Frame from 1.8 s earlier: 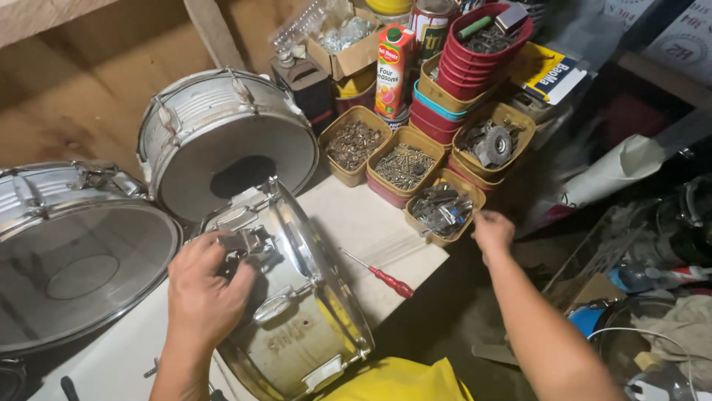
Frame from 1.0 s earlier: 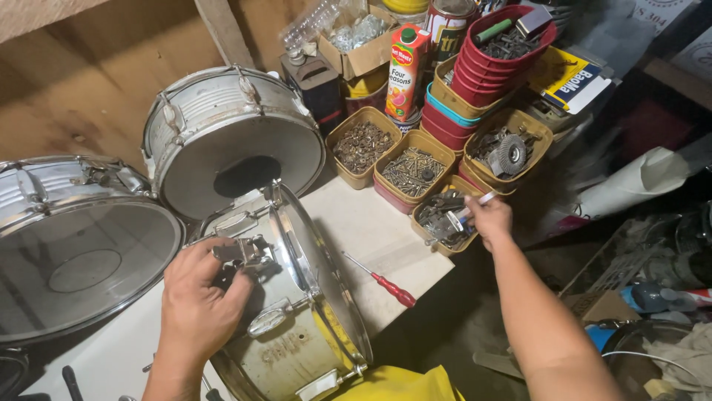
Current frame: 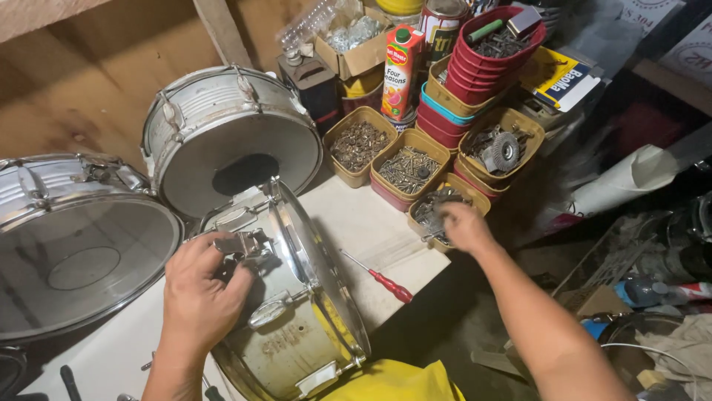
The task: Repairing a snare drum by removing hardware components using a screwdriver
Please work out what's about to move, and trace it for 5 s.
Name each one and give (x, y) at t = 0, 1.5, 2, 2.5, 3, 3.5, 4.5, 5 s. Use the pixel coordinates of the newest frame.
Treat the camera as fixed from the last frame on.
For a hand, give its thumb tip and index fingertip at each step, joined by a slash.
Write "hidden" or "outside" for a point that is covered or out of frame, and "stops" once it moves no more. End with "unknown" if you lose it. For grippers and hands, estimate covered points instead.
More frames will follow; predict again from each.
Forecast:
yellowed snare drum with chrome hardware: (284, 301) (281, 303) (281, 302) (282, 300) (281, 308) (279, 313) stops
snare wires with clear plastic strap: (412, 245) (409, 246) (412, 245) (430, 212) (397, 204) (395, 193) (342, 257) (344, 269)
left hand: (243, 261)/(247, 251) (244, 266)/(246, 253) (245, 266)/(248, 255) (243, 267)/(247, 252) (248, 268)/(248, 251) (248, 270)/(249, 253) (250, 276)/(245, 268) (251, 275)/(244, 270)
right hand: (451, 217)/(438, 209) (428, 225)/(424, 214) (428, 217)/(435, 200) (475, 165)/(473, 172) (435, 155)/(437, 157) (423, 136)/(428, 138) (340, 166)/(316, 154) (304, 225)/(300, 222)

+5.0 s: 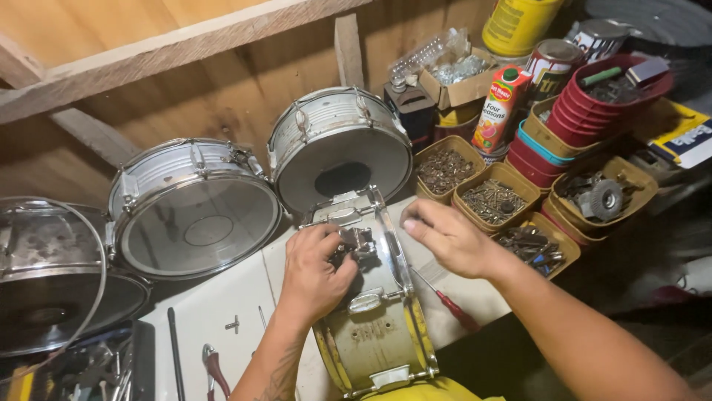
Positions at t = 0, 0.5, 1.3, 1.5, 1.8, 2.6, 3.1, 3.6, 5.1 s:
snare wires with clear plastic strap: (434, 272) (441, 238) (470, 250) stops
right hand: (407, 224)/(400, 222) (363, 245)/(349, 252) (396, 229)/(393, 235) (396, 231)/(392, 237) (395, 232)/(392, 238) (396, 235)/(394, 247) stops

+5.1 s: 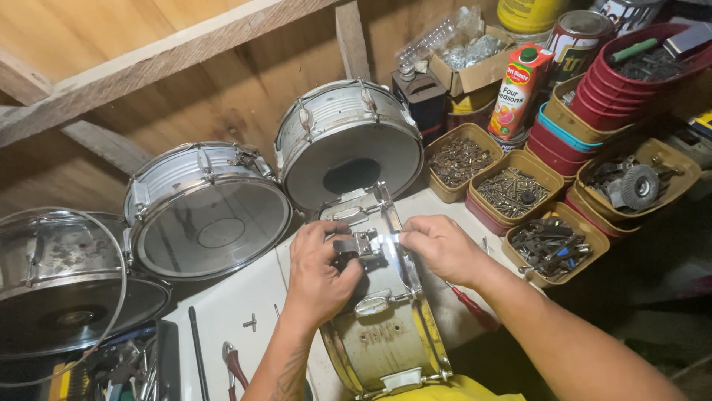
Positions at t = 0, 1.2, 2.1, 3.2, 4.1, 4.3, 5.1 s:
snare wires with clear plastic strap: (483, 246) (444, 280) (469, 242) (470, 247) (465, 250) (473, 249) (474, 253)
right hand: (401, 237)/(402, 249) (392, 235)/(387, 242) (384, 235)/(386, 240) (381, 240)/(382, 249) stops

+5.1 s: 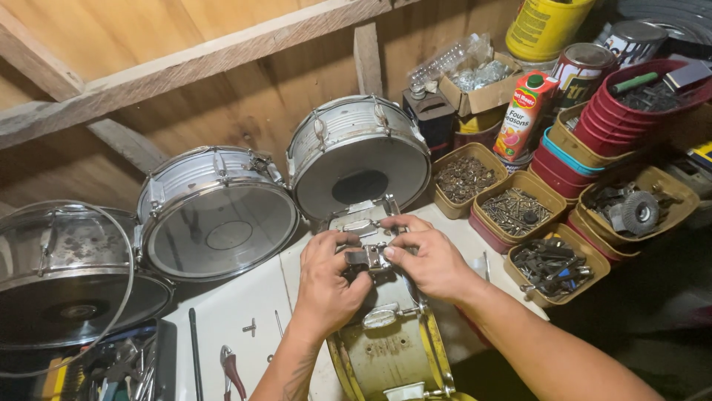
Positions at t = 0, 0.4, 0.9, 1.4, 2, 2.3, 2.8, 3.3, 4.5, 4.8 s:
snare wires with clear plastic strap: (481, 266) (475, 265) (477, 264) (476, 265) (480, 265) (475, 266) (471, 267) (416, 260) (439, 281) (440, 282)
right hand: (386, 251)/(388, 262) (387, 250)/(387, 261) (388, 252)/(388, 263) (389, 252)/(389, 262) (388, 251)/(392, 262) (387, 251)/(393, 264) (384, 250)/(388, 263) (382, 268)/(386, 256) (384, 264)/(383, 249) (380, 250)/(385, 247)

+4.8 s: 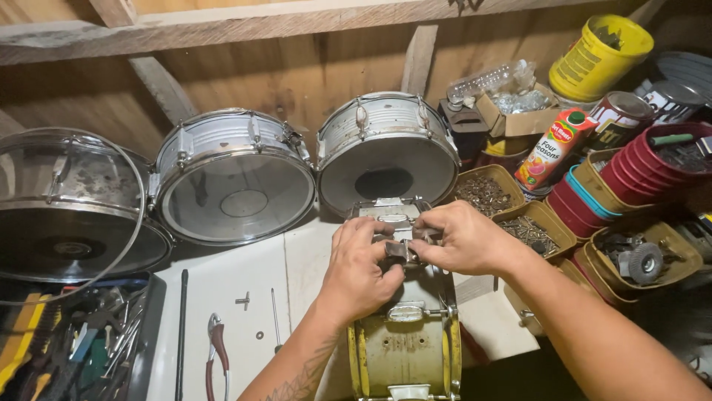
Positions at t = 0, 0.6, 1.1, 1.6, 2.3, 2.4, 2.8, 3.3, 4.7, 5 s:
yellowed snare drum with chrome hardware: (403, 309) (402, 310) (403, 310) (404, 311) (403, 312) (403, 312) (405, 309) (409, 309) (424, 303) (424, 304)
snare wires with clear plastic strap: (475, 287) (441, 256) (433, 256) (437, 257) (437, 258) (437, 258) (476, 283) (472, 300) (537, 288) (537, 285)
right hand: (418, 245)/(423, 243) (422, 261)/(419, 255) (417, 261)/(416, 258) (416, 262)/(415, 256) (415, 260)/(413, 256) (417, 260)/(411, 256) (474, 234)/(444, 254) (449, 248)/(442, 255) (433, 249)/(430, 260) (434, 248)/(433, 261)

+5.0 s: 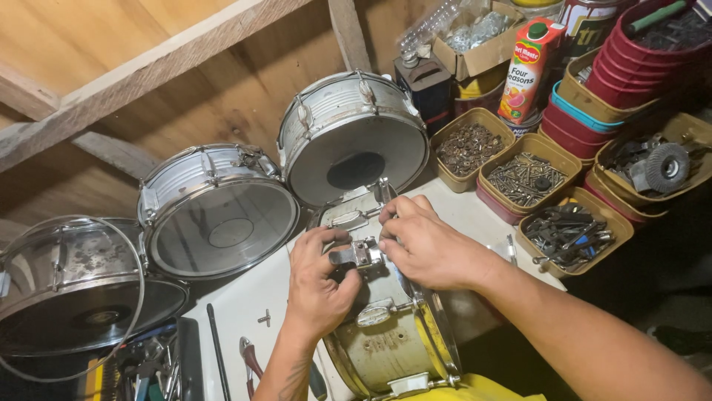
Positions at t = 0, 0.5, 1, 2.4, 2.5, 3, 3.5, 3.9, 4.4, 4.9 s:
snare wires with clear plastic strap: (502, 251) (501, 251) (501, 249) (495, 252) (494, 252) (491, 255) (488, 255) (491, 253) (494, 252) (497, 255)

